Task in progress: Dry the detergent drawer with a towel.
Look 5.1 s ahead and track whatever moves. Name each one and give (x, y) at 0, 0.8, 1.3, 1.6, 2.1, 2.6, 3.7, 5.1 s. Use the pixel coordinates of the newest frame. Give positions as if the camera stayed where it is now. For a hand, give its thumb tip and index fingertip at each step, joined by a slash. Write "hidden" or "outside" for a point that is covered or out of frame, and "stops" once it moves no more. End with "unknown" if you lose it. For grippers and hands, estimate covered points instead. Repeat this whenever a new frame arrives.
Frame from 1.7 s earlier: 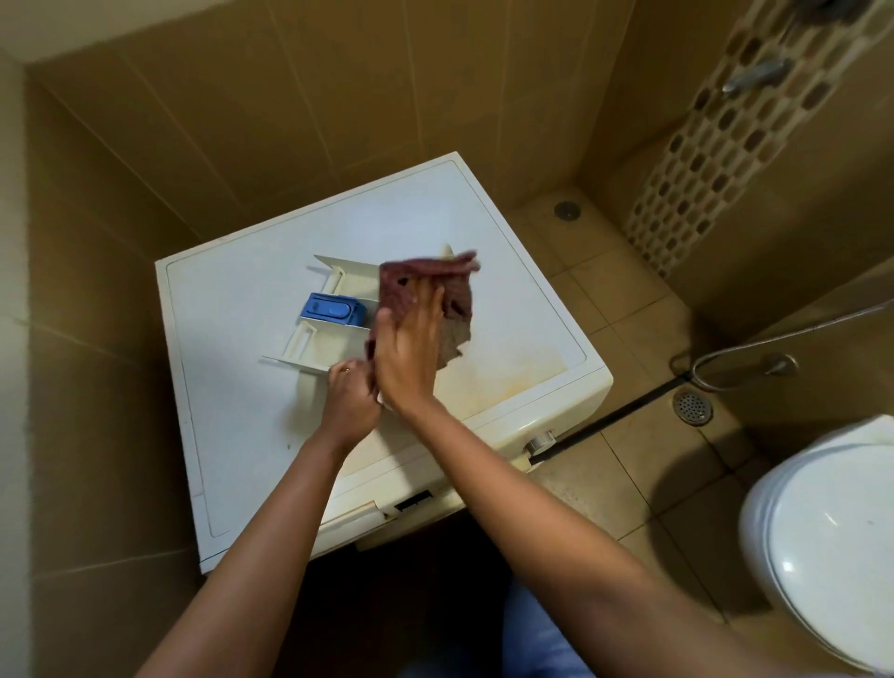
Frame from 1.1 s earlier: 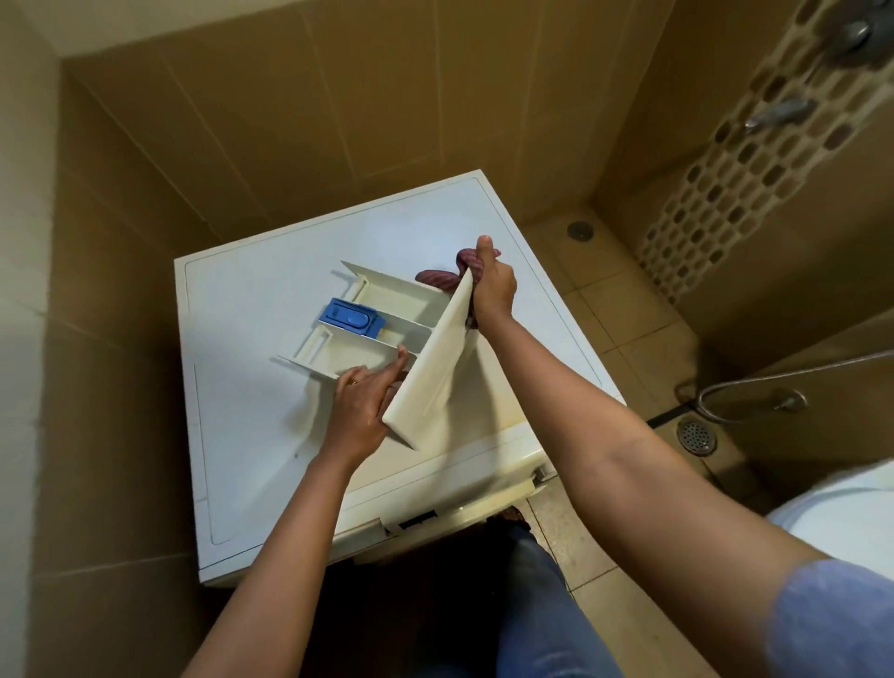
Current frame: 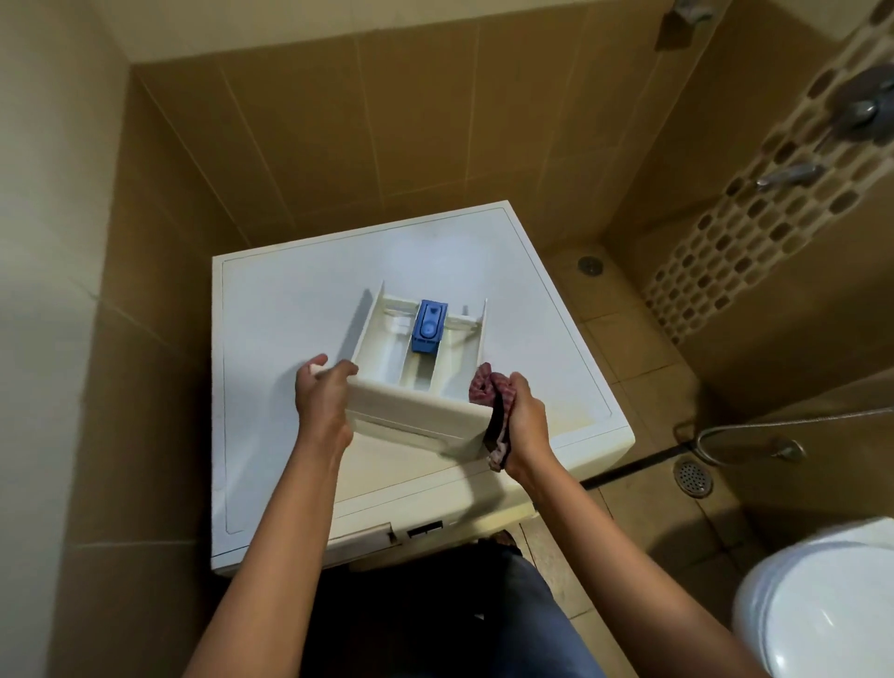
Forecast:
white detergent drawer with blue insert: (422, 363) (433, 383) (434, 382) (433, 401) (440, 390) (445, 390) (439, 388) (440, 384)
red checkered towel: (493, 405) (418, 443) (423, 351) (433, 321) (393, 358) (405, 333) (353, 423) (426, 321)
left hand: (350, 366)/(330, 357) (386, 304)/(373, 293) (376, 376)/(370, 358) (382, 366)/(390, 342) (342, 321)/(383, 333) (350, 332)/(391, 338) (299, 343)/(344, 315) (398, 310)/(404, 301)
right hand: (507, 376)/(483, 394) (450, 402)/(420, 419) (468, 318)/(431, 322) (464, 305)/(427, 307) (368, 365)/(342, 376) (420, 302)/(402, 321) (346, 394)/(349, 417) (430, 281)/(415, 282)

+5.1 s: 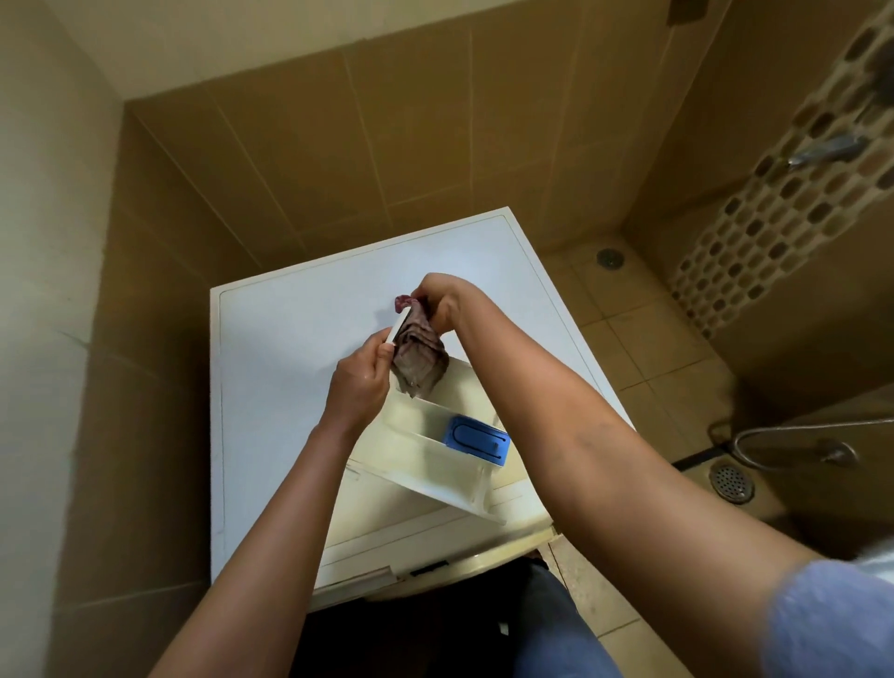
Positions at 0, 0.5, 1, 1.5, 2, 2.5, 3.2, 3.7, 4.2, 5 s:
white detergent drawer with blue insert: (433, 419) (432, 419) (432, 426) (427, 422) (425, 425) (419, 429) (413, 427) (422, 430) stops
red checkered towel: (418, 350) (420, 350) (399, 377) (377, 429) (409, 445) (390, 450) (390, 447) (386, 448) (397, 449) (453, 393)
left hand: (384, 343)/(393, 331) (381, 340)/(395, 328) (365, 331)/(406, 343) (362, 336)/(395, 334) (359, 352)/(362, 340) (356, 388)/(361, 384) (351, 386)/(357, 388) (357, 386)/(362, 385) stops
right hand: (421, 306)/(404, 310) (413, 306)/(396, 315) (386, 349)/(385, 356) (361, 420)/(353, 429) (418, 438)/(415, 449) (394, 467)/(401, 467) (423, 462)/(410, 463) (411, 459)/(414, 454) (418, 464)/(412, 458) (446, 368)/(438, 364)

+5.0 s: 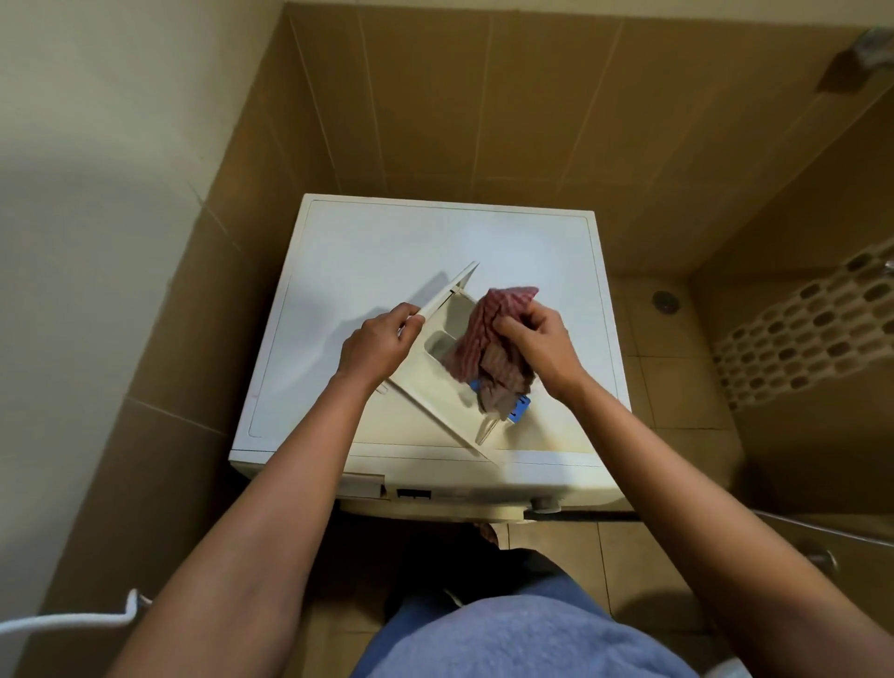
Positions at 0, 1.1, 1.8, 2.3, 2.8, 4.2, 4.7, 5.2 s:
red checkered towel: (496, 347) (458, 334) (468, 344) (483, 356) (479, 353) (540, 355) (536, 378) (496, 362)
right hand: (499, 323)/(493, 317) (443, 363)/(438, 348) (420, 383)/(434, 344) (448, 368)/(447, 367) (441, 371)/(441, 366) (525, 376)/(517, 357) (499, 372)/(504, 388) (452, 329)/(452, 333)

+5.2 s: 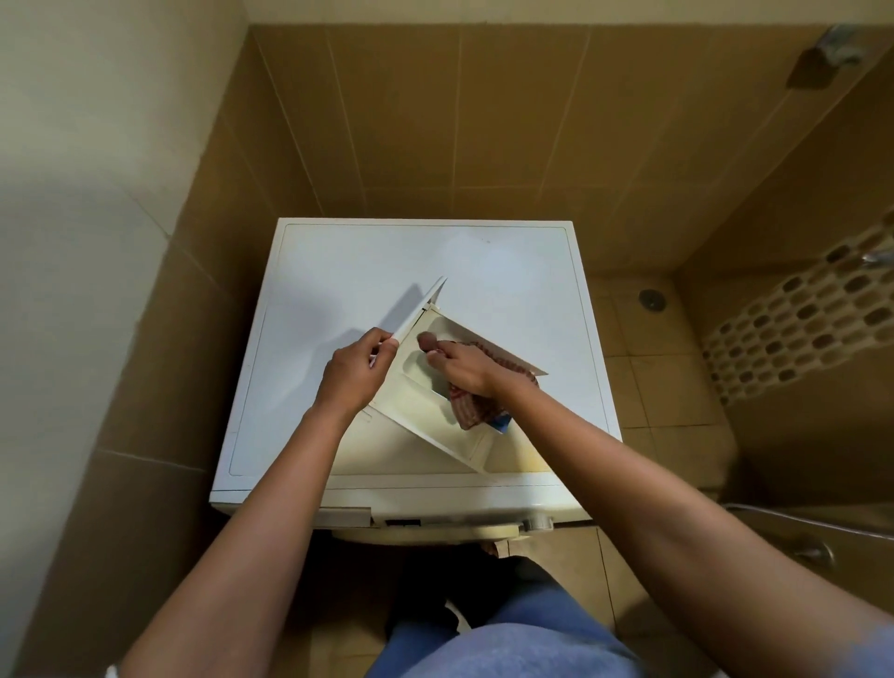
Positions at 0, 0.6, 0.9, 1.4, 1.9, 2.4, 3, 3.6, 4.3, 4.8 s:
red checkered towel: (478, 386) (487, 387) (487, 386) (511, 394) (510, 348) (544, 377) (525, 398) (480, 362) (478, 359) (450, 352)
right hand: (430, 355)/(432, 357) (444, 354)/(451, 376) (457, 350)/(462, 357) (487, 395)/(499, 396) (495, 372)/(470, 346) (557, 379)/(541, 377) (533, 420)/(515, 387) (440, 363)/(442, 342) (426, 355)/(425, 358) (395, 367)/(400, 350)

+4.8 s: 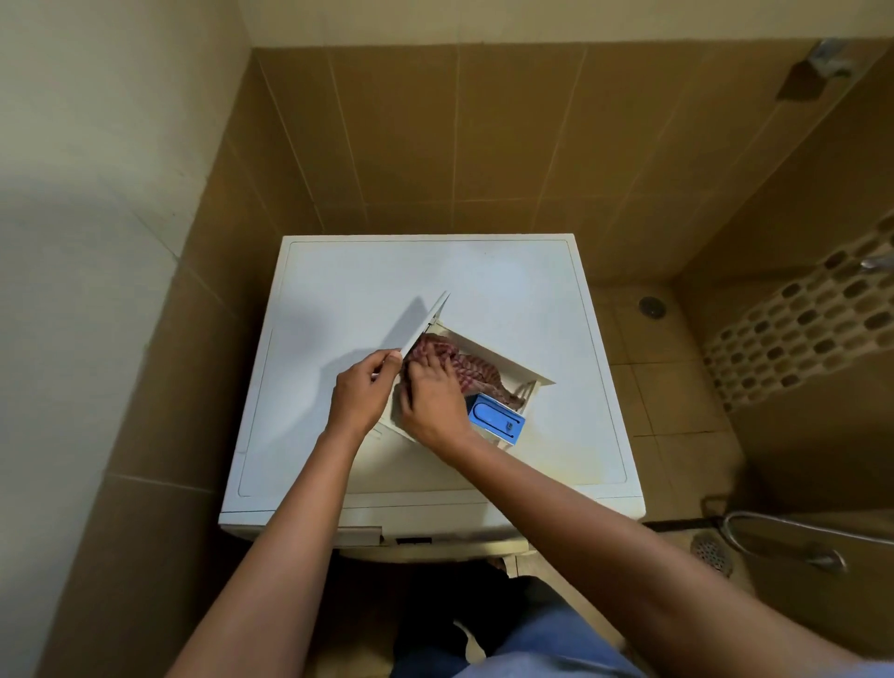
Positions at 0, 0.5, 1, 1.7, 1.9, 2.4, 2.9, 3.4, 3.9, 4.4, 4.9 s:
white detergent drawer with blue insert: (454, 398) (456, 400) (454, 400) (464, 380) (473, 358) (471, 405) (464, 395) (456, 370) (451, 361) (453, 352) (462, 346)
red checkered towel: (458, 368) (441, 350) (562, 300) (580, 403) (600, 372) (554, 342) (519, 378) (502, 313) (481, 288) (458, 274) (481, 288)
left hand: (395, 353)/(401, 355) (395, 352)/(400, 354) (397, 362)/(393, 342) (449, 459)/(449, 447) (450, 404)/(456, 393) (417, 342)/(410, 365) (412, 341)/(409, 357) (378, 321)/(395, 347) (381, 300)/(396, 342) (395, 267)/(396, 311) (429, 247)/(417, 299)
right hand: (404, 383)/(408, 366) (436, 364)/(439, 358) (608, 258)/(591, 263) (532, 367)/(567, 363) (547, 298)/(549, 323) (547, 271)/(528, 302) (524, 320)/(503, 326) (486, 318)/(501, 299) (465, 313)/(466, 281) (454, 302)/(440, 271) (467, 313)/(465, 268)

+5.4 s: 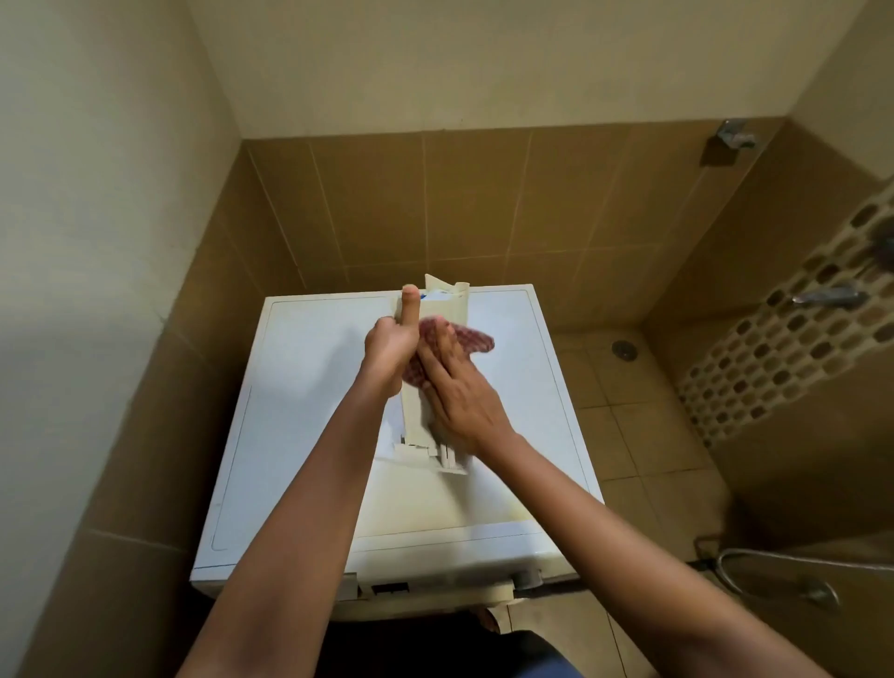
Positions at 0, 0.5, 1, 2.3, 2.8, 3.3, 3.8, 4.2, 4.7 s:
white detergent drawer with blue insert: (433, 377) (415, 368) (419, 377) (430, 331) (442, 343) (445, 344) (435, 352) (421, 352) (425, 349)
red checkered towel: (446, 347) (434, 381) (409, 295) (412, 386) (419, 387) (435, 399) (405, 419) (383, 446) (402, 470)
left hand: (408, 282)/(416, 330) (379, 282)/(412, 310) (350, 276)/(408, 296) (384, 341)/(381, 358) (371, 333)/(384, 341) (376, 339)/(369, 334) (348, 340)/(352, 348) (322, 362)/(332, 356) (331, 353)/(337, 351)
right hand: (429, 378)/(424, 331) (433, 417)/(408, 369) (392, 327)/(384, 285) (395, 405)/(407, 394) (406, 396)/(404, 376) (412, 349)/(414, 361) (400, 428)/(386, 412) (390, 440)/(371, 426) (413, 459)/(395, 431)

